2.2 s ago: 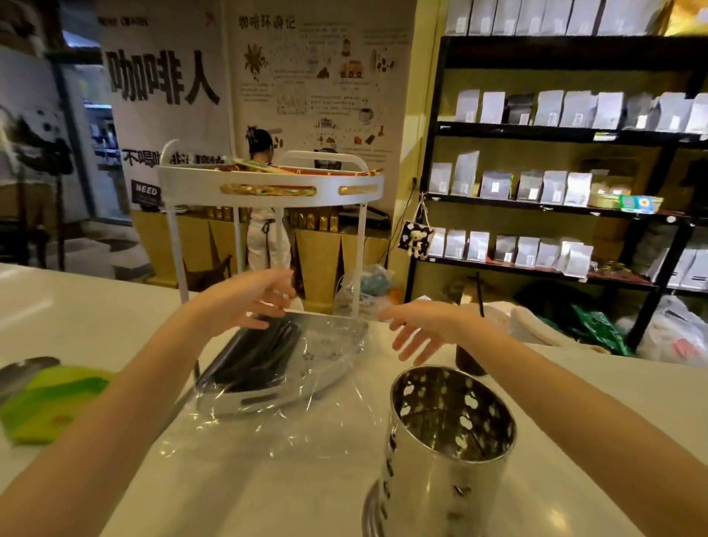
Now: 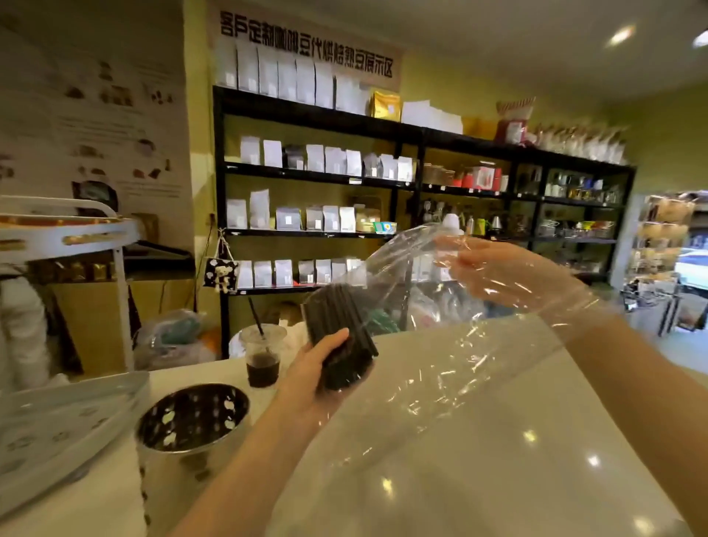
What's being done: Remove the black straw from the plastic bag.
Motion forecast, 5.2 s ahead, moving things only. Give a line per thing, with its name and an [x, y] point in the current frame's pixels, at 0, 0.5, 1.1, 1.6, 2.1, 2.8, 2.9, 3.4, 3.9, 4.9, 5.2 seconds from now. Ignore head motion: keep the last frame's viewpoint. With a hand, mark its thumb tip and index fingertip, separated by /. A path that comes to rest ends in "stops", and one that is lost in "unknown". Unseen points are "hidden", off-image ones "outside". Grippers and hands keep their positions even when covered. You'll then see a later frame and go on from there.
bunch of black straws: [338, 335] [340, 431] [328, 463] [338, 465] stops
clear plastic bag: [431, 343] [405, 462] [381, 485] [390, 494] [385, 498] [401, 511] [402, 510] [395, 500] [390, 491] outside outside
left hand: [354, 336]/[350, 329] [356, 440]/[317, 414] [345, 483]/[304, 436] [341, 513]/[351, 475] [343, 521]/[349, 478] [343, 520]/[348, 474] [370, 516]/[368, 467] outside/[456, 505] [475, 519]/[466, 492] [469, 517]/[464, 484] [384, 483]/[378, 451]
right hand: [448, 268]/[435, 246] [455, 408]/[442, 395] [423, 436]/[429, 400] outside outside outside outside outside/[446, 512] [470, 532]/outside outside [454, 463]/[451, 448]

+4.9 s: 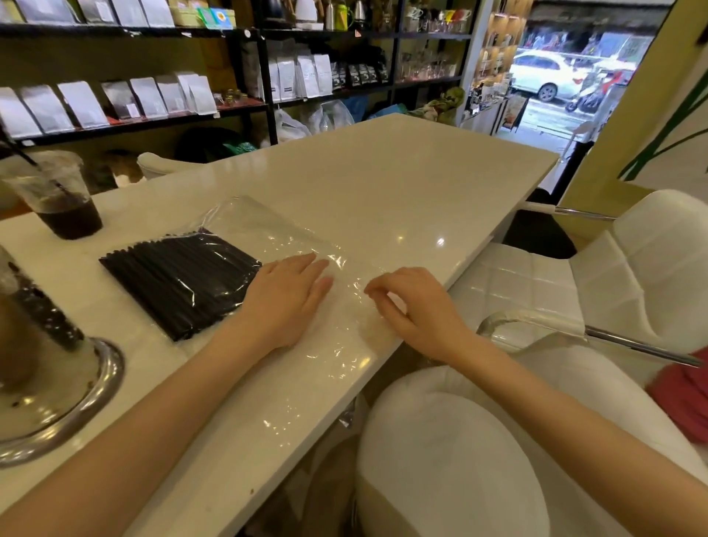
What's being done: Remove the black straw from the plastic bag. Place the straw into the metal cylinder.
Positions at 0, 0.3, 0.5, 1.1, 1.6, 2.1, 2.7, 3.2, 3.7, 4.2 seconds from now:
bunch of black straws: [183, 280] [183, 280] [183, 280] [194, 260] [163, 226] outside outside outside outside outside
clear plastic bag: [265, 316] [282, 321] [273, 314] [273, 274] [241, 171] [132, 51] outside outside outside outside
left hand: [330, 277]/[329, 258] [246, 277]/[237, 254] [196, 290]/[174, 270] [166, 278]/[132, 273] [152, 226]/[203, 237] outside/[25, 59] outside outside outside outside
right hand: [374, 292]/[364, 292] [319, 244]/[316, 235] [296, 235]/[304, 222] [245, 161]/[252, 175] outside/[103, 8] outside outside outside outside outside

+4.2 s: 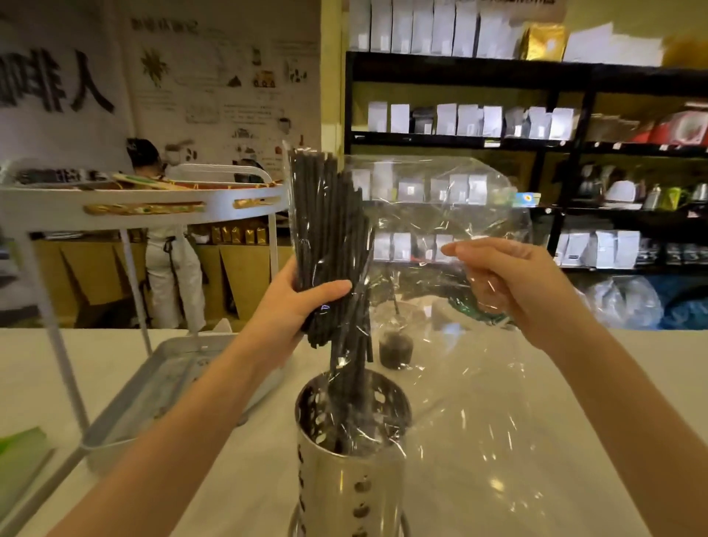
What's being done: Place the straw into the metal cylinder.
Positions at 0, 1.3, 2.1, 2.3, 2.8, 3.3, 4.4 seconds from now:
bunch of black straws: [332, 260] [338, 292] [345, 299] [346, 301] [354, 314] [369, 319] [370, 357]
clear plastic bag: [415, 293] [409, 263] [409, 263] [410, 262] [422, 260] [441, 243] [447, 219]
left hand: [351, 289]/[339, 256] [342, 273]/[334, 233] [343, 257]/[351, 229] [336, 249]/[352, 221] [330, 234]/[369, 240] [320, 253]/[349, 242] [309, 233]/[339, 214]
right hand: [460, 258]/[443, 256] [386, 303]/[390, 285] [397, 292]/[388, 265] [401, 293]/[391, 264] [420, 285]/[404, 259] [433, 282]/[415, 255] [452, 264]/[443, 235]

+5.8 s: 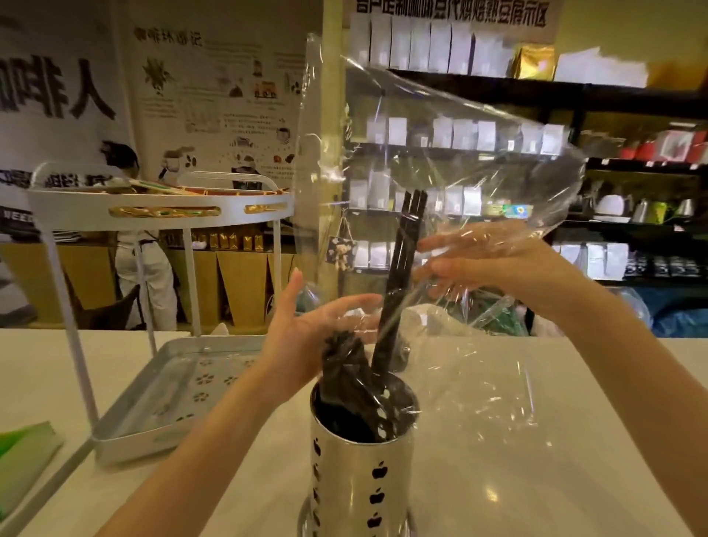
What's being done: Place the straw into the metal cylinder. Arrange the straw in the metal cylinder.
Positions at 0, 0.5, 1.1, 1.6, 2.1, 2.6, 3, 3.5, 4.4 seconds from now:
clear plastic bag: [431, 238] [433, 219] [440, 183] [446, 156] [476, 144] [549, 266] [545, 464] [558, 534] [520, 487]
left hand: [307, 273]/[382, 303] [334, 272]/[368, 273] [324, 255]/[361, 253] [331, 213]/[364, 219] [380, 195]/[394, 177] [498, 316]/[486, 215] [503, 479]/[501, 447] [506, 526]/[485, 492] [363, 409]/[367, 335]
right hand: [440, 264]/[423, 241] [461, 239]/[443, 230] [473, 212]/[458, 200] [506, 168]/[483, 159] [571, 105]/[562, 107] [583, 251]/[626, 263] [548, 408]/[596, 371] [539, 430]/[570, 381] [364, 363]/[354, 346]

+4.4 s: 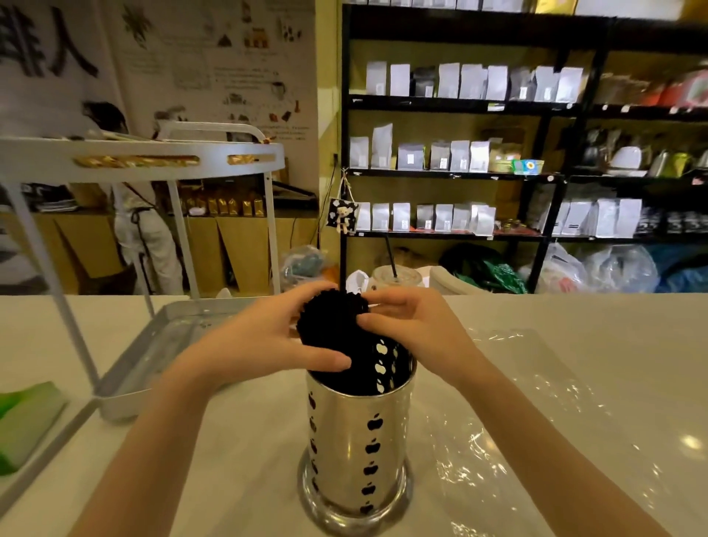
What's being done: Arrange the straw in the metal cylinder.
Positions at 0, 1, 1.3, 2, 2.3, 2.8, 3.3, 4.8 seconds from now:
bunch of black straws: [337, 338] [346, 349] stops
single black straw: hidden [368, 241] [296, 265] hidden hidden hidden hidden hidden
single black straw: hidden hidden hidden [396, 304] [459, 238] [328, 239] [344, 295] hidden
left hand: [356, 363]/[361, 289] [281, 238]/[297, 232] [232, 201]/[222, 170] [384, 328]/[384, 307] [377, 298]/[380, 254] [279, 231]/[279, 196] [358, 277]/[359, 232] [332, 217]/[334, 239]
right hand: [358, 318]/[347, 300] [457, 228]/[449, 224] [393, 327]/[385, 320] [393, 295]/[386, 292] [505, 174]/[498, 181] [430, 265]/[426, 264] [378, 314]/[379, 302] [399, 298]/[388, 297]

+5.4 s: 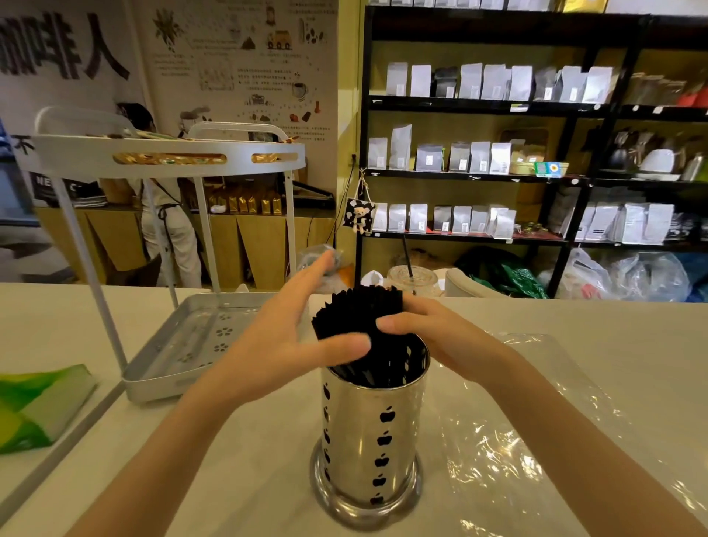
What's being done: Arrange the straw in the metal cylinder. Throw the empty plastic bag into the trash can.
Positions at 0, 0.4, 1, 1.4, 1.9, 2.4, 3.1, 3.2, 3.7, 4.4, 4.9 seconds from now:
bunch of black straws: [365, 332] [373, 334] [382, 355] stops
clear plastic bag: [531, 434] [531, 434] [531, 434] [531, 434] [561, 480] [558, 473] [642, 497] [650, 502] [665, 523] outside hidden
left hand: [367, 348]/[349, 243] [409, 377]/[347, 269] [425, 399]/[394, 290] [489, 367]/[459, 269] [504, 423]/[487, 383] [490, 429]/[471, 382] [524, 364]/[507, 331] [524, 356]/[509, 323] [634, 406]/[636, 380] outside/[495, 400] unknown
right hand: [370, 323]/[351, 299] [367, 322]/[353, 307] [409, 350]/[374, 327] [485, 308]/[452, 305] [616, 414]/[617, 406] [623, 437]/[632, 416] outside outside outside outside unknown

